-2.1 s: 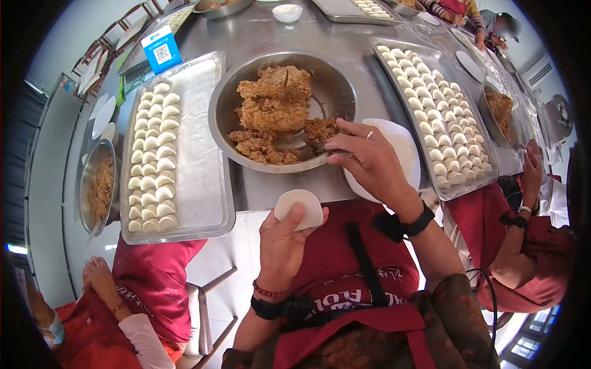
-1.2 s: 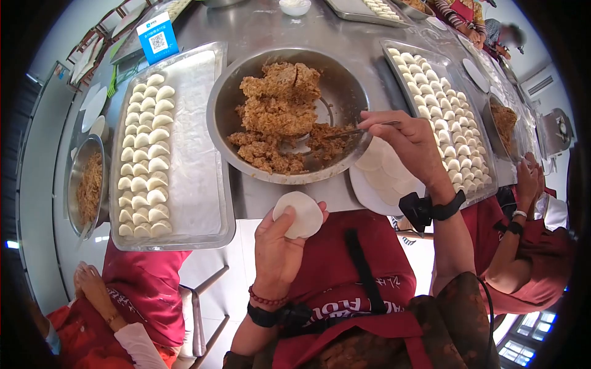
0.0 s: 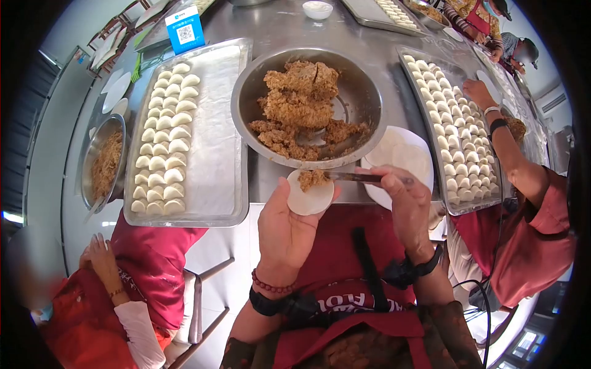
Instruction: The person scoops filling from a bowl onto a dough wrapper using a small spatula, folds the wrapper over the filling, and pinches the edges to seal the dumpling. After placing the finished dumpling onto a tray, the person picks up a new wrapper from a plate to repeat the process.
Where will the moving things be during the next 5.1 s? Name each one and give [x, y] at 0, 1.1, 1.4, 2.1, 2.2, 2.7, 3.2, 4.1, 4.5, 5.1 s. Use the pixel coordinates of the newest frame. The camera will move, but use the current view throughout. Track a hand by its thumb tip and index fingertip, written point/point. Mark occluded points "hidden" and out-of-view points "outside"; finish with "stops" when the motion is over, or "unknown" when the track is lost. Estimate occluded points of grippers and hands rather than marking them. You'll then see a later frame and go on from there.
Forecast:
small metal spatula: [356, 177] [342, 215] [339, 232] [340, 230] [333, 230] [356, 168] [331, 137] [350, 131] [347, 138] [342, 136]
round dough dumpling wrapper: [309, 192] [307, 203] [305, 204] [308, 207] [307, 208] [300, 206] [308, 207] [312, 209] [320, 210] [319, 209]
left hand: [281, 179]/[306, 164] [274, 190]/[306, 180] [270, 192]/[303, 182] [265, 192]/[309, 186] [264, 191]/[309, 186] [258, 192]/[299, 184] [266, 192]/[311, 186] [274, 194]/[314, 188] [282, 194]/[322, 189] [282, 193]/[321, 189]
right hand: [385, 176]/[371, 170] [360, 249]/[358, 238] [356, 261]/[352, 253] [360, 254]/[355, 250] [353, 254]/[348, 249] [379, 195]/[376, 184] [345, 136]/[339, 129] [362, 133]/[358, 127] [355, 141]/[349, 136] [350, 137]/[346, 133]

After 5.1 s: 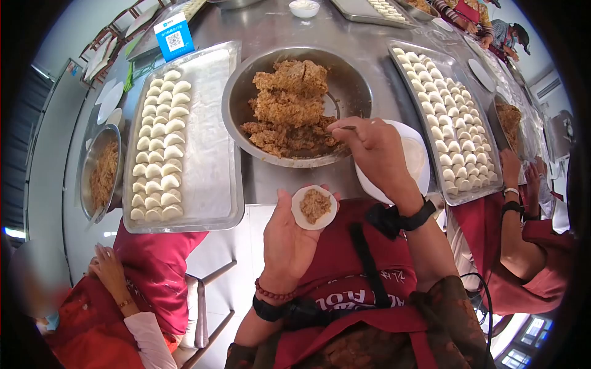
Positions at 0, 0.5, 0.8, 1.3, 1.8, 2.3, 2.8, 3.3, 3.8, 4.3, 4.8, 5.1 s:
small metal spatula: [332, 132] [352, 130] [337, 133] [329, 100] [307, 74] [310, 87] [330, 76] [336, 100] [321, 109] [337, 112] [357, 104] [353, 108]
right hand: [341, 133]/[336, 129] [357, 131]/[353, 123] [347, 133]/[343, 129] [346, 97]/[337, 93] [326, 61]/[314, 67] [330, 73]/[320, 83] [347, 67]/[334, 70] [356, 91]/[342, 92] [334, 97]/[323, 101] [347, 105]/[339, 108] [374, 96]/[363, 95] [367, 109]/[355, 107]

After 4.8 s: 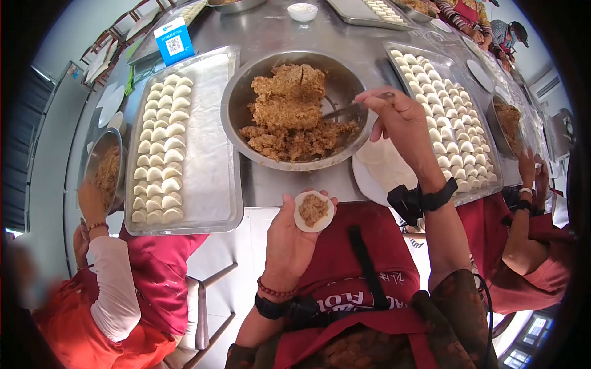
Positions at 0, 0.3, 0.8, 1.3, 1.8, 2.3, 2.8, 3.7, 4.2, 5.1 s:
small metal spatula: [353, 108] [349, 112] [349, 132] [350, 147] stops
round dough dumpling wrapper: [313, 211] [311, 212] [312, 211] [313, 209] [326, 216] [336, 218] [336, 219] [336, 218] [335, 215] [337, 219]
right hand: [370, 99]/[359, 98] [363, 112]/[351, 110] [361, 127]/[351, 127] [359, 156]/[354, 139] [351, 228]/[348, 210] [352, 222]/[352, 214] [349, 215]/[346, 208] [351, 216]/[339, 203] [354, 207]/[345, 202] [358, 211]/[351, 208]

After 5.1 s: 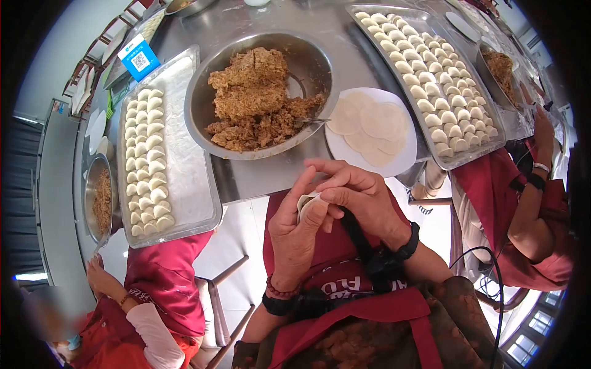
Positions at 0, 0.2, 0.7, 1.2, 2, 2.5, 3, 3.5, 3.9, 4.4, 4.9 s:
round dough dumpling wrapper: [307, 204] [309, 203] [317, 208] [316, 208] [315, 212] [315, 213] [323, 207] [317, 213] [322, 215] [327, 206] [326, 209]
left hand: [321, 204]/[310, 171] [316, 204]/[311, 172] [329, 207]/[322, 173] [279, 194]/[323, 186] [275, 187]/[326, 186] [282, 187]/[332, 187] [288, 186]/[331, 182] [290, 185]/[334, 183] [290, 184]/[337, 185] [294, 186]/[330, 180] [306, 188]/[334, 182]
right hand: [329, 191]/[321, 189] [328, 194]/[323, 193] [328, 207]/[317, 197] [328, 200]/[324, 197] [323, 208]/[319, 202] [321, 213]/[314, 203] [325, 203]/[323, 200] [323, 214]/[317, 202] [323, 217]/[313, 203] [326, 201]/[322, 195] [325, 208]/[324, 199]

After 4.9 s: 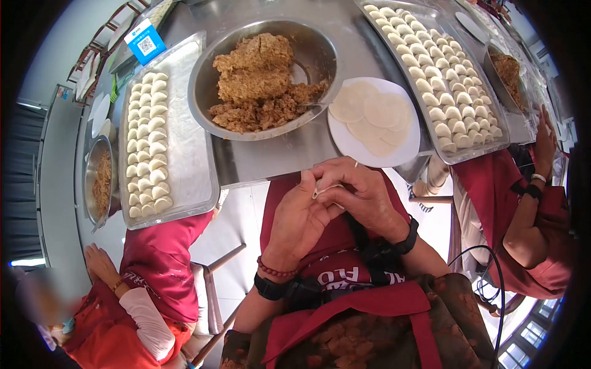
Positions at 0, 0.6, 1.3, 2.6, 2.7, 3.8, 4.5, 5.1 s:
left hand: [306, 172]/[334, 167] [289, 166]/[332, 166] [287, 169]/[334, 168] [287, 170]/[333, 170] [284, 171]/[329, 168] [284, 174]/[319, 166] [286, 176]/[315, 165] [285, 171]/[322, 168]
right hand: [324, 193]/[323, 184] [325, 191]/[319, 185] [324, 200]/[313, 188] [330, 189]/[325, 184] [328, 193]/[322, 185] [327, 198]/[319, 180] [327, 199]/[318, 182] [326, 202]/[317, 197]

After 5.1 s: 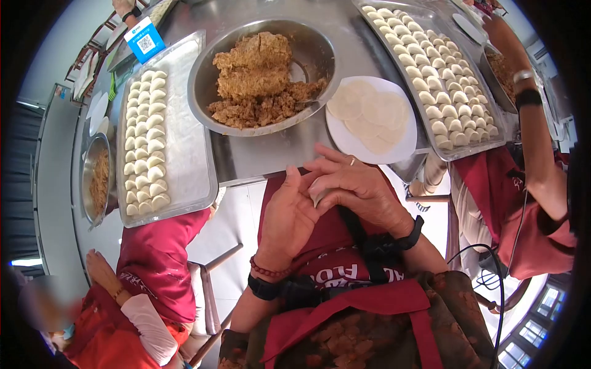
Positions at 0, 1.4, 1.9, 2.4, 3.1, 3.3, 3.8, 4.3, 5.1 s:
round dough dumpling wrapper: [321, 196] [318, 177] [368, 71] outside [423, 6] [423, 7] stops
left hand: [285, 166]/[321, 163] [274, 148]/[318, 151] [302, 130]/[311, 133] [302, 127]/[310, 126] [293, 151]/[293, 149] [295, 147]/[296, 146] [299, 137]/[305, 136] [308, 129]/[313, 124] [307, 145]/[320, 143]
right hand: [325, 197]/[316, 191] [326, 174]/[317, 173] [355, 80]/[345, 77] [407, 11]/[403, 10] [422, 23]/[420, 22] [421, 24]/[419, 23] [427, 23]/[423, 19] [370, 90]/[367, 80] [338, 114]/[341, 103]

